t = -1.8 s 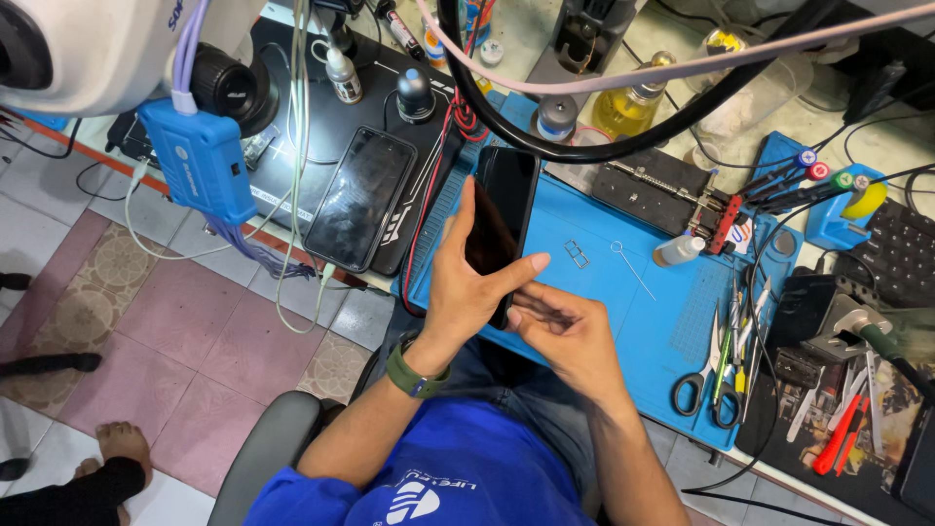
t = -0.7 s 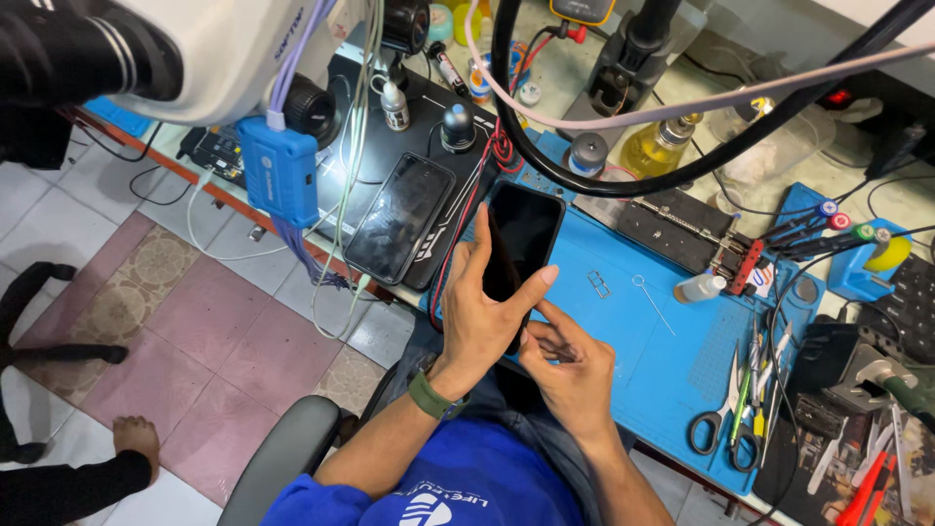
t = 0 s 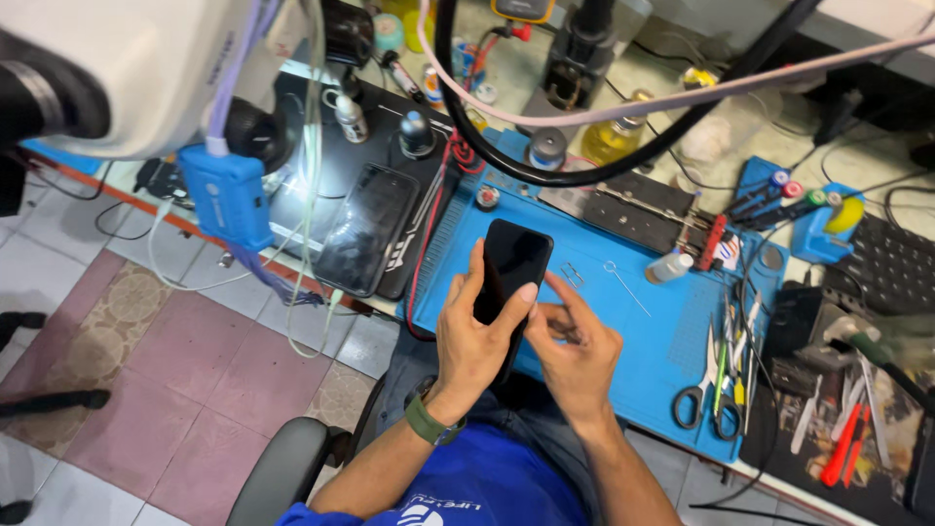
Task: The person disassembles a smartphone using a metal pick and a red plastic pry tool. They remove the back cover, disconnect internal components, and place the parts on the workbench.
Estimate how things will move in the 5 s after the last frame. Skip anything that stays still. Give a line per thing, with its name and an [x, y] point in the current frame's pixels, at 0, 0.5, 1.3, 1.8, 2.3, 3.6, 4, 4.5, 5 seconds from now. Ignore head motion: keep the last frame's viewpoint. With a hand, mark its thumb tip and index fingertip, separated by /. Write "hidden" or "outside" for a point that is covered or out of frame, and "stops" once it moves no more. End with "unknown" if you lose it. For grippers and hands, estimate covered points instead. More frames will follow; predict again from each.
dark gray smartphone with square camera bump: [511, 278] [553, 297] [560, 303] [573, 308] [600, 360] [635, 399] [587, 323] [542, 267] [564, 284]
left hand: [538, 299]/[481, 245] [572, 320]/[530, 256] [579, 345]/[545, 254] [573, 350]/[567, 260] [590, 387]/[611, 303] [626, 437]/[659, 340] [594, 332]/[584, 302] [539, 256]/[517, 207] [596, 329]/[556, 265]
right hand: [535, 312]/[555, 275] [595, 312]/[605, 274] [600, 327]/[606, 304] [613, 338]/[610, 322] [631, 357]/[625, 348] [677, 395]/[666, 373] [646, 357]/[666, 308] [614, 334]/[618, 306] outside

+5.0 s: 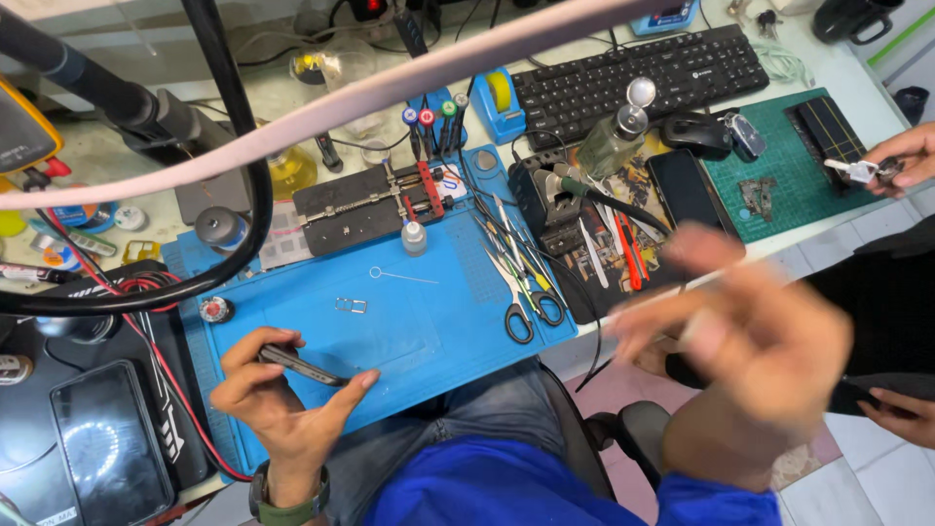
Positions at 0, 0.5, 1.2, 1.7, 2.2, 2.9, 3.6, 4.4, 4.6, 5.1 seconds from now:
dark gray smartphone with square camera bump: [304, 365] [328, 368] [325, 380] [353, 346] [338, 374] [347, 375] [335, 376] [317, 379] [284, 397] [277, 404]
red utility knife pry tool: [630, 251] [630, 251] [630, 251] [630, 251] [643, 283] [575, 302] [446, 338] [435, 311] [386, 347] [373, 345]
left hand: [372, 370]/[276, 361] [367, 362]/[314, 360] [352, 383]/[311, 375] [361, 348]/[348, 338] [360, 371]/[332, 364] [361, 401]/[325, 404] [348, 404]/[324, 409] [330, 392]/[298, 399] [302, 393]/[268, 401] [295, 398]/[262, 405]
right hand: [684, 336]/[674, 251] [764, 36]/[728, 47] [510, 278]/[509, 245] [747, 266]/[729, 263] [642, 275]/[649, 260] [448, 403]/[427, 372] [369, 405]/[334, 386] [359, 391]/[305, 381] [334, 388]/[280, 378] [328, 386]/[280, 385]

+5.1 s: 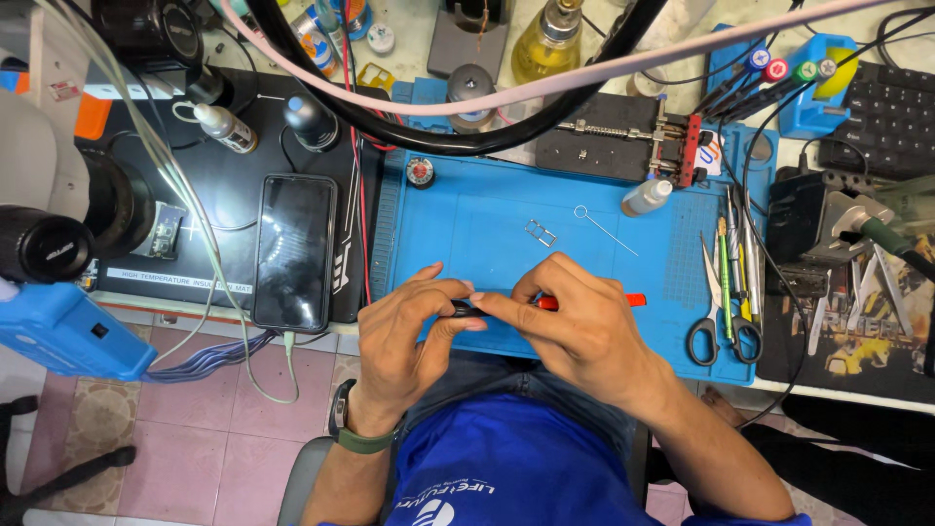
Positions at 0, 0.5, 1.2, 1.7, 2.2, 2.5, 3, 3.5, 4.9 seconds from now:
dark gray smartphone with square camera bump: [465, 308] [462, 309] [475, 295] [488, 285] [482, 283] [475, 277] [475, 276] [523, 274] [521, 267]
red utility knife pry tool: [584, 302] [582, 302] [641, 258] [646, 256] [636, 250] [598, 237] [600, 242] [614, 213] [611, 207]
left hand: [480, 310]/[452, 303] [478, 312]/[452, 302] [475, 298]/[450, 291] [481, 289]/[457, 279] [480, 289]/[460, 275] [475, 280]/[460, 268] [475, 280]/[465, 269] [481, 274]/[473, 262] [488, 272]/[474, 250]
right hand: [513, 313]/[480, 296] [512, 321]/[478, 302] [512, 301]/[463, 282] [515, 286]/[486, 274] [504, 289]/[475, 276] [499, 281]/[473, 273] [492, 279]/[473, 269] [493, 271]/[474, 262] [504, 265]/[485, 257]

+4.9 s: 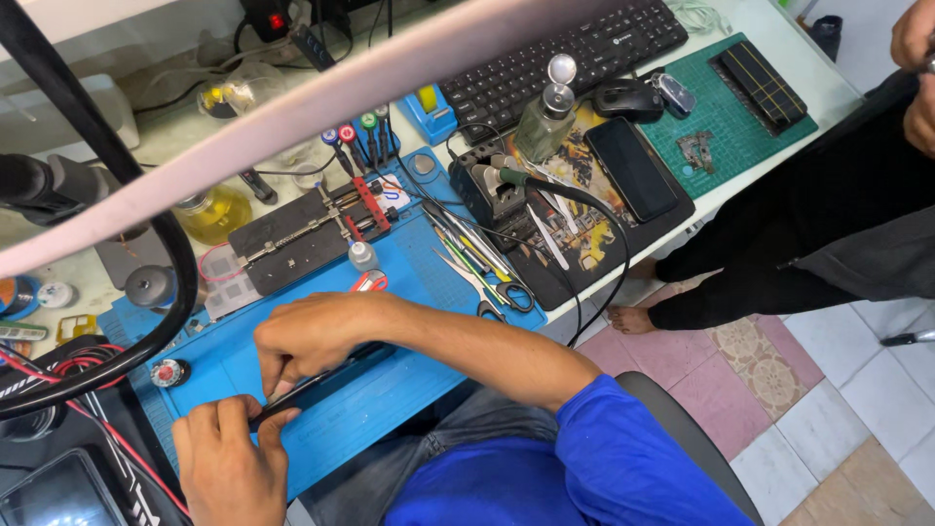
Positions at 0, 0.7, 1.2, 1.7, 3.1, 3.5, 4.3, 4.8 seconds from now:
red utility knife pry tool: [368, 283] [372, 288] [381, 280] [388, 283] [382, 285] [404, 273] [419, 259] [431, 255]
left hand: [287, 410]/[254, 405] [306, 406]/[257, 397] [290, 407]/[263, 408] [290, 409]/[263, 407] [300, 401]/[269, 408] [323, 395]/[290, 392] [325, 385]/[298, 385] [341, 380]/[314, 382]
right hand: [285, 398]/[268, 403] [284, 398]/[261, 403] [290, 394]/[274, 397] [301, 391]/[285, 390] [308, 388]/[283, 394] [324, 375]/[306, 372] [352, 357]/[333, 359] [364, 349]/[344, 350]

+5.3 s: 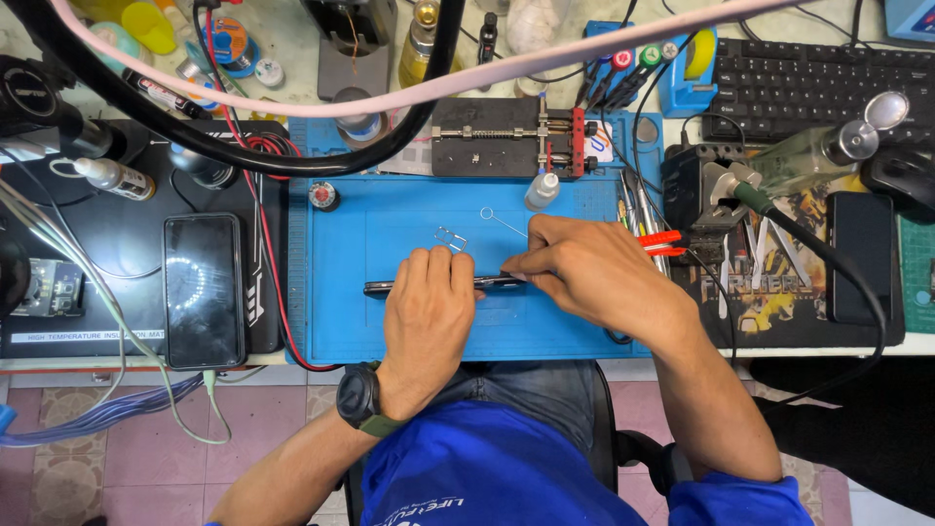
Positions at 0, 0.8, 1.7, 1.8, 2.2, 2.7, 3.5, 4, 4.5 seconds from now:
dark gray smartphone with square camera bump: [450, 285] [446, 280] [464, 302] [470, 291] [389, 296] [403, 308] stops
red utility knife pry tool: [653, 243] [647, 213] [756, 260] [767, 265] [807, 282] stops
black smartphone with working punch-hole screen: [860, 257] [860, 257] [860, 257] [860, 257] [885, 225] [919, 223] outside outside outside
left hand: [477, 290]/[464, 279] [476, 290]/[462, 269] [466, 304]/[467, 276] [469, 300]/[469, 274] [373, 261]/[413, 249] [344, 286]/[412, 253] [367, 284]/[409, 252] stops

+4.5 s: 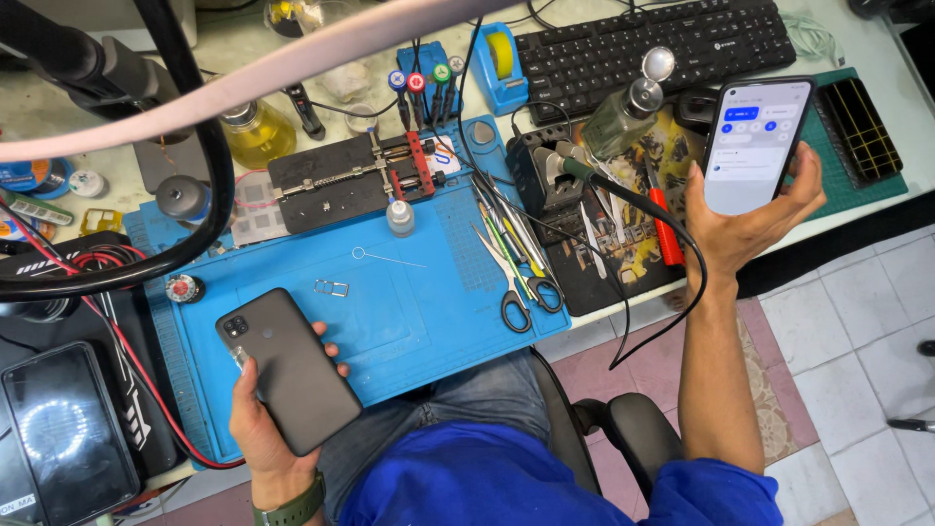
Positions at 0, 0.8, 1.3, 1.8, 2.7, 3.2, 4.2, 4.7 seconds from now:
dark gray smartphone with square camera bump: [289, 371] [290, 372] [293, 372] [291, 366] [291, 324] [309, 327] [330, 335] [326, 352]
black smartphone with working punch-hole screen: [754, 148] [758, 150] [716, 174] [672, 195] [608, 220] stops
left hand: [248, 361]/[286, 314] [251, 362]/[288, 315] [255, 359]/[293, 317] [254, 354]/[310, 298] [283, 307]/[229, 272] [356, 365]/[228, 307] [357, 375]/[319, 293] [341, 406]/[334, 308]
right hand: [695, 176]/[795, 154] [696, 177]/[794, 159] [687, 201]/[752, 171] [662, 222]/[701, 188] [386, 404]/[357, 346] [400, 385]/[367, 338] [407, 385]/[379, 341] [420, 377]/[392, 351]

